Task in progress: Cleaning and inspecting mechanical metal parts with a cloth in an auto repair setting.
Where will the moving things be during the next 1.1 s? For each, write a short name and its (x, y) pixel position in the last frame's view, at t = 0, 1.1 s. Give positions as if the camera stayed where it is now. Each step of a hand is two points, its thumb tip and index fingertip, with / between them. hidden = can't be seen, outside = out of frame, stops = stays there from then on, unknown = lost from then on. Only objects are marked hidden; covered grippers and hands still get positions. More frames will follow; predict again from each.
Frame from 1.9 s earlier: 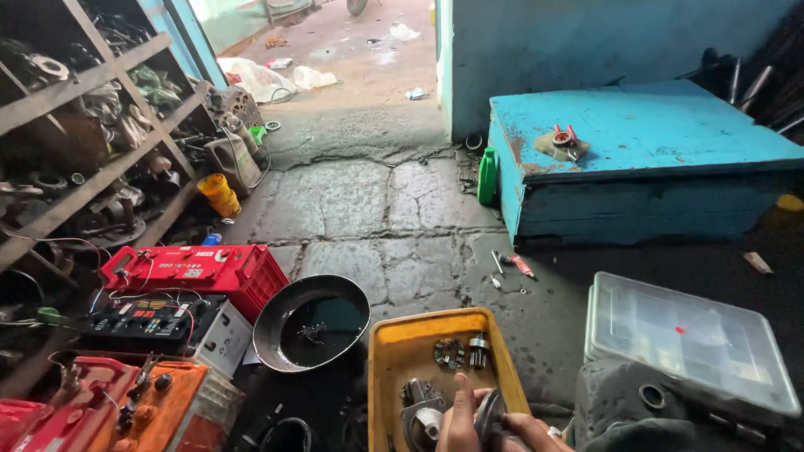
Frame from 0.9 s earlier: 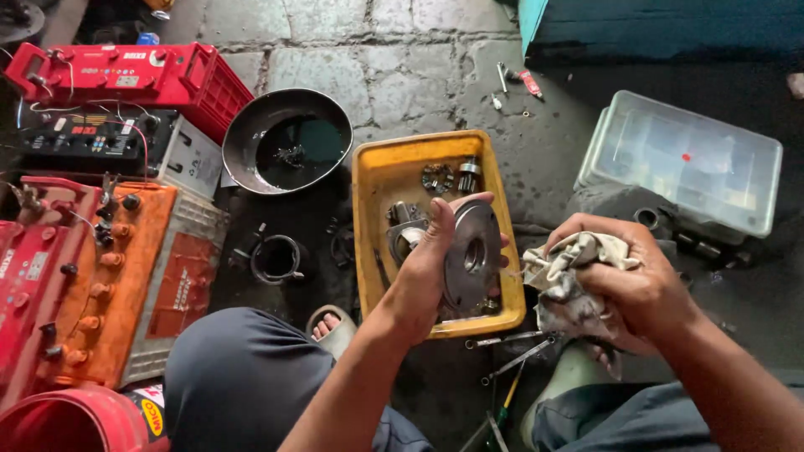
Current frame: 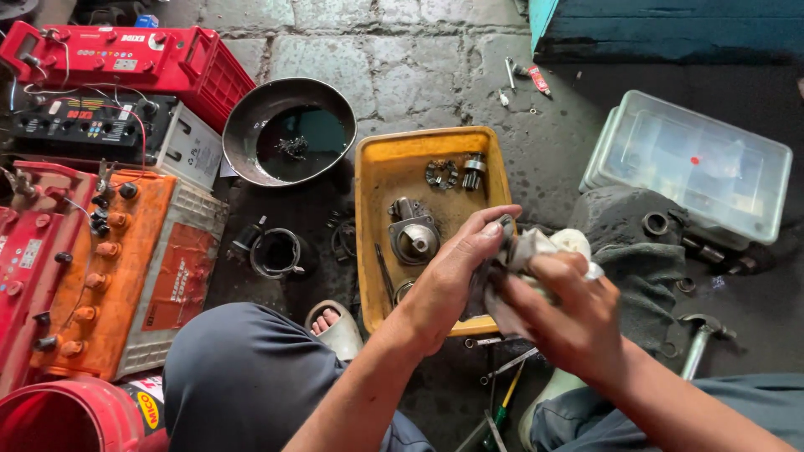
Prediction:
round metal end plate with center hole: (501, 245) (522, 251)
stained white rag: (534, 270) (531, 305)
left hand: (490, 231)/(520, 212) (514, 267)/(540, 225)
right hand: (506, 298)/(509, 279) (520, 319)/(507, 282)

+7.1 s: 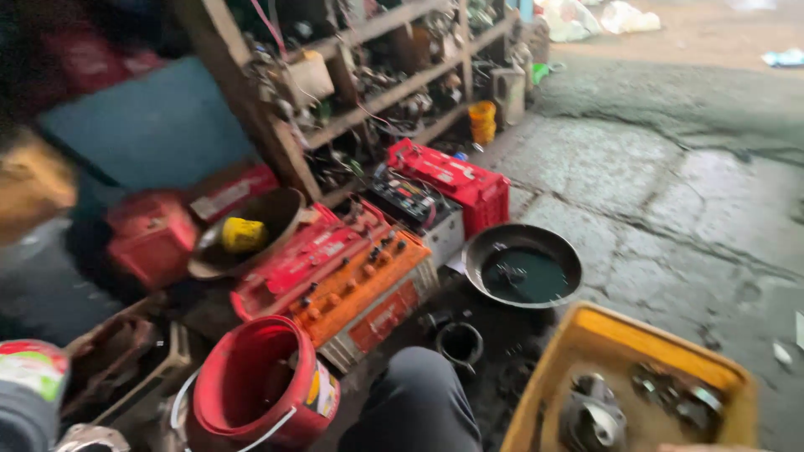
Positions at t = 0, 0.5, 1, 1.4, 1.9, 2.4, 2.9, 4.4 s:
round metal end plate with center hole: hidden (664, 447) outside outside outside outside outside outside
left hand: outside/(742, 440) (651, 438)/(706, 405) (638, 417)/(690, 387) (632, 415)/(685, 389) (622, 393)/(693, 387) (625, 391)/(697, 395) (631, 409)/(707, 412) (637, 445)/(698, 441)

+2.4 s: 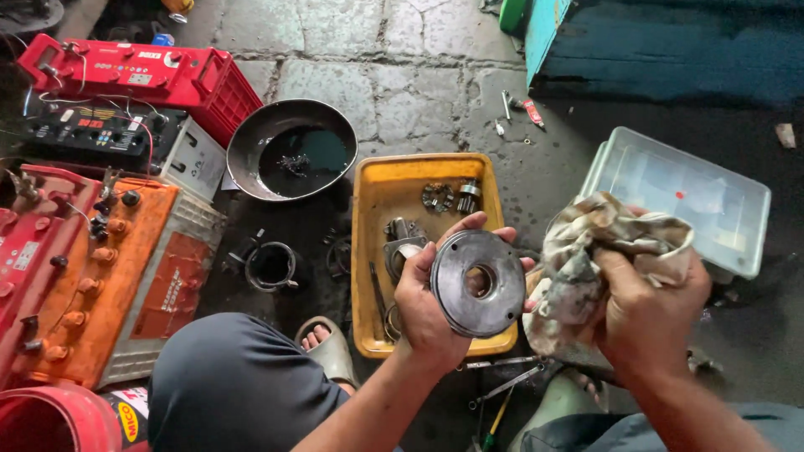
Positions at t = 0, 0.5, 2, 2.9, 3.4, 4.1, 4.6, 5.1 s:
round metal end plate with center hole: (479, 282) (483, 301) (485, 306) (445, 258) (446, 257) (501, 309) (502, 317) (492, 304)
stained white rag: (597, 266) (562, 275) (540, 278) (534, 286) (527, 325) (555, 280) (542, 288) (543, 319)
left hand: (429, 243)/(482, 218) (436, 257)/(492, 228) (448, 285)/(492, 253) (394, 229)/(435, 198) (391, 222)/(430, 202) (519, 289)/(517, 273) (525, 301)/(518, 292) (494, 272)/(497, 268)
right hand: (599, 255)/(611, 219) (539, 279)/(548, 247) (517, 281)/(516, 265) (521, 286)/(527, 255) (523, 263)/(510, 264) (552, 263)/(544, 249) (537, 298)/(534, 276) (538, 279)/(539, 288)

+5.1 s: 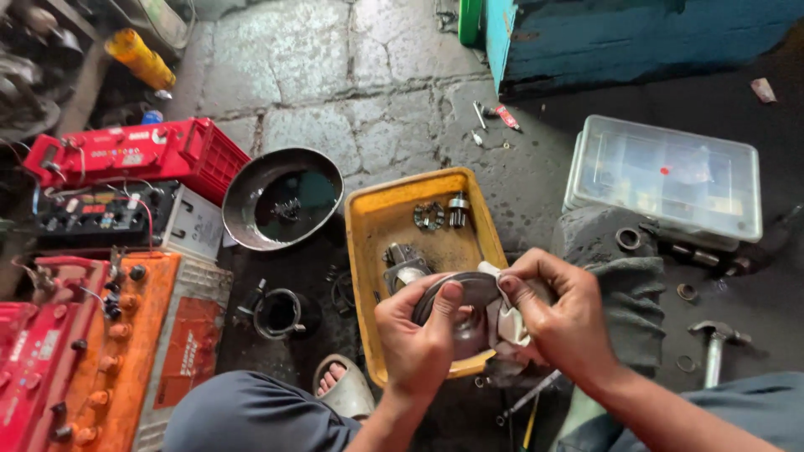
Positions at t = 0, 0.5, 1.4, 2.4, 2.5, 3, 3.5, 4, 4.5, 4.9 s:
round metal end plate with center hole: (462, 314) (472, 330) (474, 355) (456, 346) (466, 364) (463, 317) (473, 350) (469, 352) (451, 304) (463, 320)
stained white rag: (515, 320) (513, 319) (499, 327) (557, 301) (571, 284) (559, 277) (515, 323) (505, 326) (528, 333) (534, 316)
left hand: (458, 283)/(463, 279) (460, 291)/(472, 290) (458, 280)/(458, 312) (464, 269)/(445, 310) (491, 298)/(454, 324) (454, 262)/(445, 295) (457, 262)/(457, 309) (455, 263)/(454, 292) (388, 246)/(417, 281) (448, 268)/(464, 296)
right hand: (505, 283)/(507, 291) (498, 285)/(500, 286) (470, 300)/(469, 305) (527, 265)/(533, 271) (547, 246)/(550, 251) (543, 245)/(539, 242) (490, 302)/(486, 297) (480, 298)/(484, 294) (497, 293)/(495, 297) (508, 281)/(502, 287)

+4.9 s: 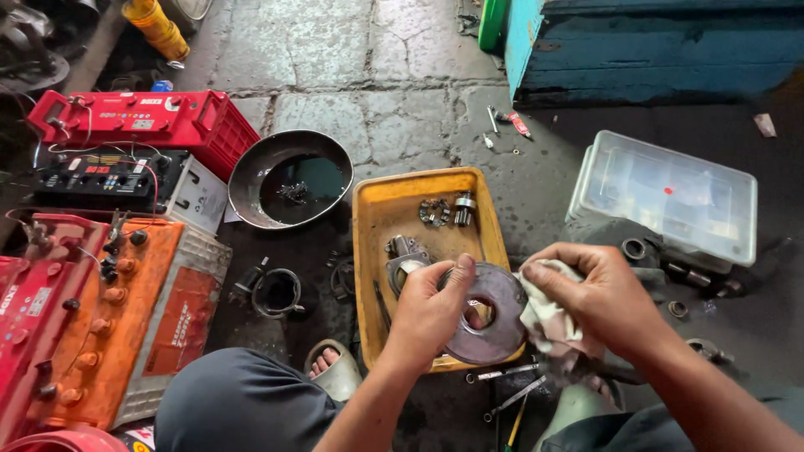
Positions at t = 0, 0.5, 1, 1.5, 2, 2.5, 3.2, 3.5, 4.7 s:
round metal end plate with center hole: (481, 313) (495, 343) (510, 361) (465, 295) (470, 308) (474, 286) (494, 319) (505, 352) (483, 329)
stained white rag: (553, 314) (547, 324) (543, 326) (530, 298) (518, 295) (536, 323) (575, 300) (556, 329) (591, 309)
left hand: (470, 259)/(483, 289) (507, 292)/(506, 312) (507, 300)/(513, 316) (450, 264)/(448, 275) (477, 290)/(459, 290) (462, 257)/(467, 265) (510, 303)/(504, 287) (524, 328)/(516, 322) (486, 292)/(485, 292)
right hand: (529, 276)/(521, 282) (513, 293)/(515, 296) (518, 301)/(518, 295) (508, 297)/(508, 289) (504, 291)/(502, 283) (505, 291)/(495, 289) (572, 258)/(559, 247) (529, 300)/(524, 299) (582, 266)/(570, 266)

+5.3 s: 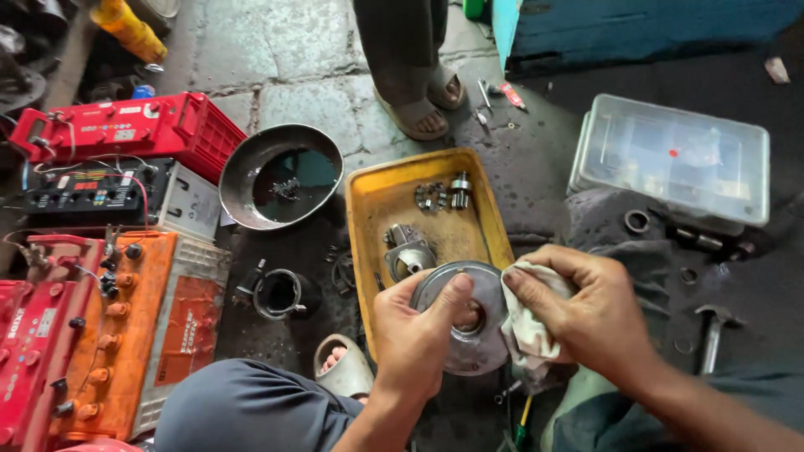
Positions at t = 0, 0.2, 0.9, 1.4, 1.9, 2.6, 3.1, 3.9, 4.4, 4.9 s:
round metal end plate with center hole: (466, 318) (453, 303) (462, 296) (445, 313) (453, 319) (453, 358) (455, 305) (454, 292) (467, 311) (461, 357)
stained white rag: (533, 320) (531, 325) (543, 352) (559, 298) (607, 280) (505, 300) (475, 280) (497, 351) (524, 293) (473, 312)
left hand: (465, 279)/(470, 274) (448, 273)/(455, 270) (444, 262)/(454, 256) (356, 259)/(459, 222) (371, 256)/(468, 235) (414, 260)/(490, 289) (403, 292)/(462, 249) (391, 262)/(466, 236) (428, 274)/(486, 281) (409, 259)/(488, 279)
right hand: (512, 282)/(511, 282) (512, 286)/(513, 289) (515, 304)/(507, 303) (504, 384)/(478, 350) (635, 263)/(613, 218) (475, 376)/(452, 352) (473, 286)/(472, 272) (493, 306)/(479, 290) (492, 345)/(487, 337) (497, 327)/(487, 291)

